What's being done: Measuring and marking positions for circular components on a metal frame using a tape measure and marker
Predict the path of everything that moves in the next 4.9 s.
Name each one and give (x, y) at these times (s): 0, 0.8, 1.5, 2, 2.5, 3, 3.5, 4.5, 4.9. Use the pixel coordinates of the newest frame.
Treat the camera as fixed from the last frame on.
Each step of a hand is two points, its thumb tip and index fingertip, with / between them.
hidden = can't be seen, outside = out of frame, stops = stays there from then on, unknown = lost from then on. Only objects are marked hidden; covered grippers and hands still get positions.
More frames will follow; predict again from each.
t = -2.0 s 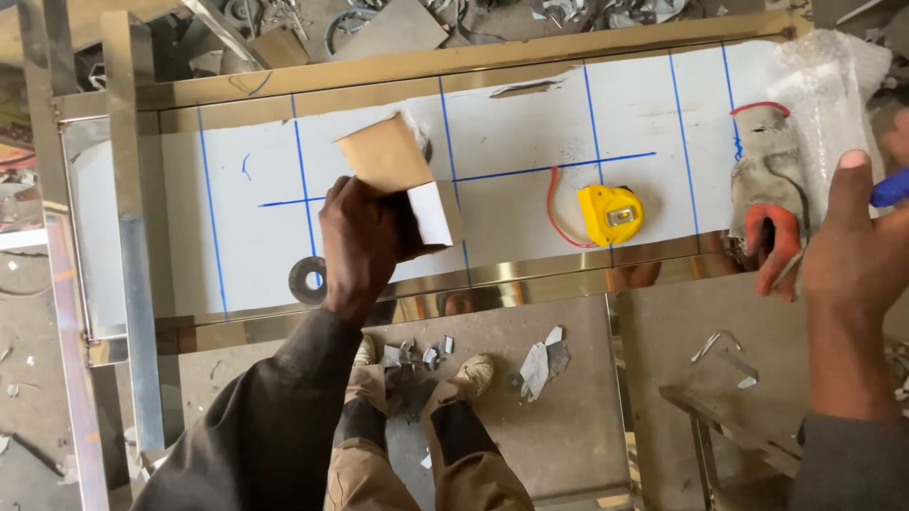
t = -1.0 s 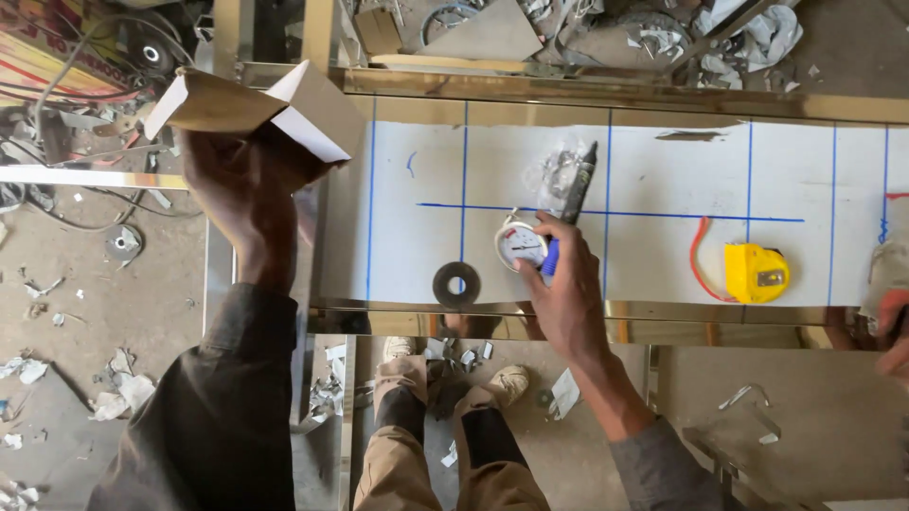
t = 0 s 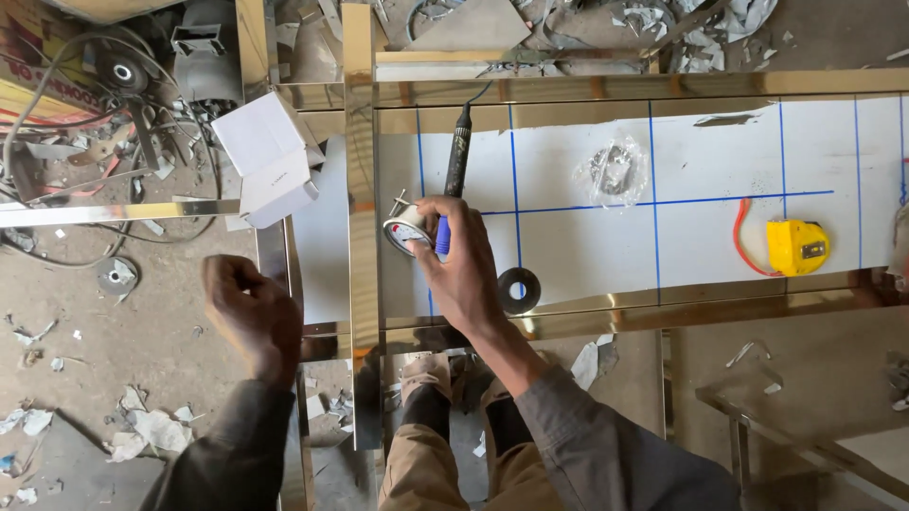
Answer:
round metal pressure gauge: (411, 230) (419, 238) (300, 252) (302, 256) (285, 258) stops
small clear plastic bag of fittings: (614, 170) (601, 181) (547, 203) (592, 199) (435, 252) (406, 176) (341, 195) (298, 198) (298, 198)
black disc with centre hole: (517, 291) (517, 291) (517, 291) (517, 291) (517, 291) (517, 291) (517, 291) (514, 291) (410, 269)
dark grey disc with centre hole: (614, 169) (614, 169) (614, 169) (597, 187) (432, 247) (403, 177) (379, 182) (331, 193) (331, 193)
black marker with blue cap: (454, 177) (627, 138) (571, 146) (650, 142) (474, 176) (464, 125) (361, 140) (606, 206) (666, 239)
left hand: (249, 287)/(249, 280) (432, 251)/(422, 203) (326, 258)/(280, 220) (326, 254)/(283, 214) (375, 267)/(343, 234) (351, 242)/(344, 210) (305, 254)/(310, 221) (526, 317)/(516, 274) (440, 272)/(423, 271)
right hand: (412, 244)/(422, 214) (601, 195)/(599, 169) (544, 198)/(539, 180) (580, 206)/(615, 168) (435, 243)/(463, 217) (421, 166)/(437, 151) (314, 204)/(332, 173) (587, 258)/(591, 228) (647, 287)/(650, 262)

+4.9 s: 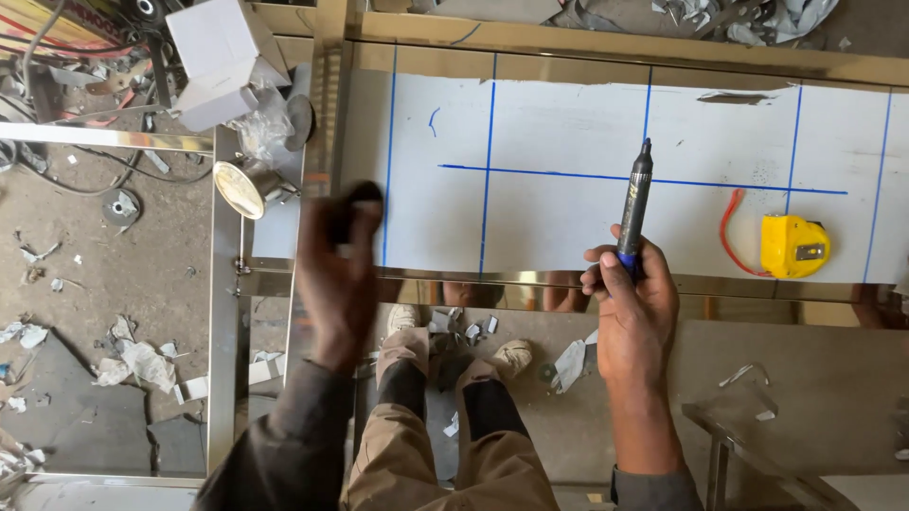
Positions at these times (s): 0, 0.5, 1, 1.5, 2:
black disc with centre hole: (358, 206) (268, 253) (307, 249) stops
yellow tape measure: (794, 247) (794, 247) (790, 238) (771, 271) (780, 312)
black marker with blue cap: (635, 206) (841, 287) (802, 256) outside (902, 318)
left hand: (381, 207)/(364, 205) (272, 266)/(245, 254) (655, 284)/(643, 271) (819, 241)/(781, 236) (804, 283)/(757, 276)
right hand: (606, 256)/(616, 232) (769, 265)/(767, 252) (782, 257)/(816, 211) (874, 279)/(840, 253) (837, 314)/(792, 253)

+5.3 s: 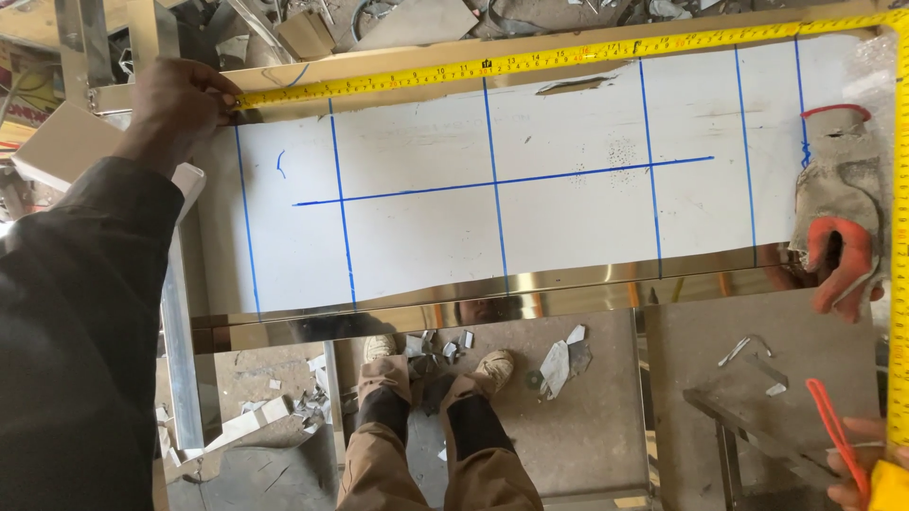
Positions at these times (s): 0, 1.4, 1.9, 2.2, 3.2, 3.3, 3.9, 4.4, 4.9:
yellow tape measure: (889, 485) (847, 504) (834, 502) (828, 503) (819, 498) (818, 498) (816, 496) (815, 496) (810, 490)
black marker with blue cap: hidden (907, 436) (893, 432) (885, 435) (879, 432) (877, 431) (874, 430) (873, 430) (871, 423)
right hand: (897, 444)/(846, 420) (900, 420)/(872, 396) (890, 413)/(863, 387) (882, 426)/(854, 399) (868, 411)/(846, 380) (869, 410)/(847, 379) (862, 404)/(841, 374) (856, 408)/(837, 376) (842, 401)/(824, 369)

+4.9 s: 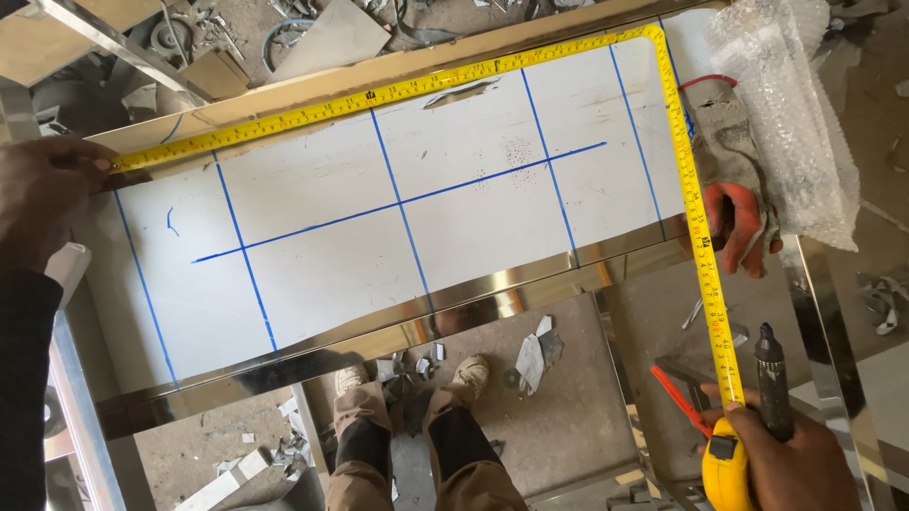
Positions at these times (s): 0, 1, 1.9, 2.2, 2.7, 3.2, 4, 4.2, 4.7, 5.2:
yellow tape measure: (726, 461) (779, 222) (656, 36) (661, 25) (671, 11) (679, 17) (653, 15) (681, 17) (681, 12) (721, 2)
black marker with blue cap: (773, 382) (763, 165) (609, 19) (629, 11) (640, 21) (664, 4) (610, 3) outside (644, 20) (602, 5)
left hand: (106, 158)/(118, 151) outside/(20, 170) (429, 80)/(438, 81) (414, 71)/(427, 76) (419, 69)/(430, 70) (448, 67)/(457, 71) (464, 63)/(475, 70) (455, 64)/(468, 72) (455, 65)/(470, 70) (463, 59)/(473, 65)
right hand: (744, 365)/(727, 336) (748, 180)/(749, 167) (628, 30)/(623, 8) (639, 28)/outside (668, 50)/(657, 0) (668, 59)/outside (627, 32)/(642, 19) (661, 37)/outside (660, 54)/outside (617, 33)/(646, 22)

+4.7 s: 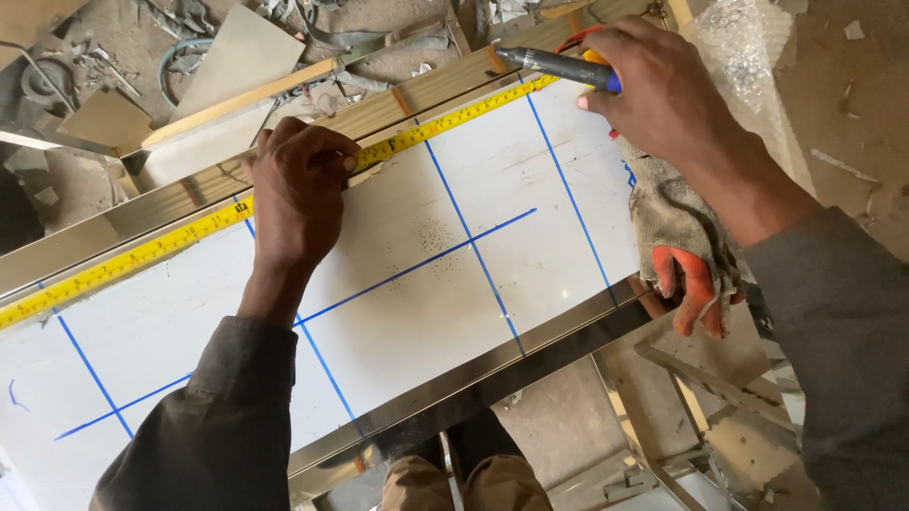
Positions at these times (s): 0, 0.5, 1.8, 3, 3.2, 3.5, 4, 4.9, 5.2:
yellow tape measure: (599, 68) (644, 56) (615, 93) (569, 89) (558, 89) (549, 90) (547, 95) (585, 104) (598, 91)
black marker with blue cap: (560, 67) (508, 55) (580, 13) (518, 45) (517, 46) (521, 48) (532, 53) (584, 53) (511, 95)
left hand: (337, 159)/(356, 164) (344, 152)/(358, 157) (352, 178)/(375, 187) (340, 155)/(357, 154) (314, 184)/(323, 169) (289, 198)/(301, 186) (291, 198)/(301, 191) (281, 198)/(302, 190) (281, 194)/(298, 191)
right hand: (584, 106)/(588, 38) (531, 84)/(562, 72) (574, 42)/(584, 45) (547, 89)/(542, 63) (545, 89)/(551, 80) (545, 86)/(549, 82) (548, 86)/(559, 83) (564, 17)/(573, 44) (562, 105)/(501, 49)

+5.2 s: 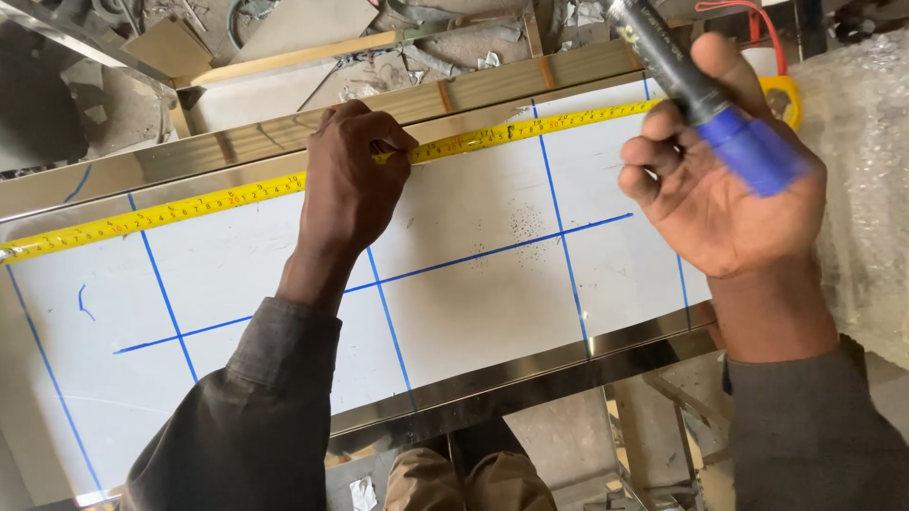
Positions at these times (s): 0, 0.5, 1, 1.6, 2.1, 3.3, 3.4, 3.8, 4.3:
yellow tape measure: (770, 106) (742, 113) (738, 116) (736, 118) (723, 121) (486, 144) (476, 146) (457, 149) (483, 145)
black marker with blue cap: (699, 92) (574, 132) (539, 153) (545, 156) (458, 202) (275, 187) (266, 186) (269, 193) (276, 203)
left hand: (396, 153)/(413, 153) (387, 154)/(417, 151) (389, 154)/(412, 155) (390, 154)/(415, 155) (396, 148)/(407, 147) (189, 211)/(203, 199) (188, 214)/(203, 202) (178, 215)/(201, 199) (189, 214)/(202, 202)
right hand: (758, 112)/(705, 43) (540, 125)/(561, 128) (479, 149)/(479, 147) (487, 142)/(480, 135) (444, 190)/(425, 166) (211, 211)/(216, 200) (202, 210)/(213, 200) (207, 215)/(215, 202) (207, 219)/(212, 196)

